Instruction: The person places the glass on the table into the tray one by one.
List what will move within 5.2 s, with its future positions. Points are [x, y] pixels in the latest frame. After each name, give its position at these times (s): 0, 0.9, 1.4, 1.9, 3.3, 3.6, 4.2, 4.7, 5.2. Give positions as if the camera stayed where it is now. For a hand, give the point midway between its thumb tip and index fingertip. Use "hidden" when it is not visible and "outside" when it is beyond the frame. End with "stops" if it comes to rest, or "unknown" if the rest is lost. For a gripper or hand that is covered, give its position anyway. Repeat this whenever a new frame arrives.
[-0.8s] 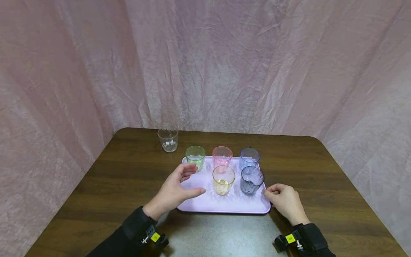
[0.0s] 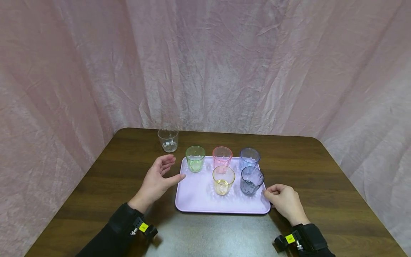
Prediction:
clear drinking glass: [169, 140] [169, 140] [169, 140] [169, 140] [169, 140] [169, 140] [169, 139] [165, 136] [165, 132]
left hand: [177, 165] [165, 149] [163, 145] [163, 141] [167, 136] [168, 137] [167, 137] [165, 133] [164, 129]

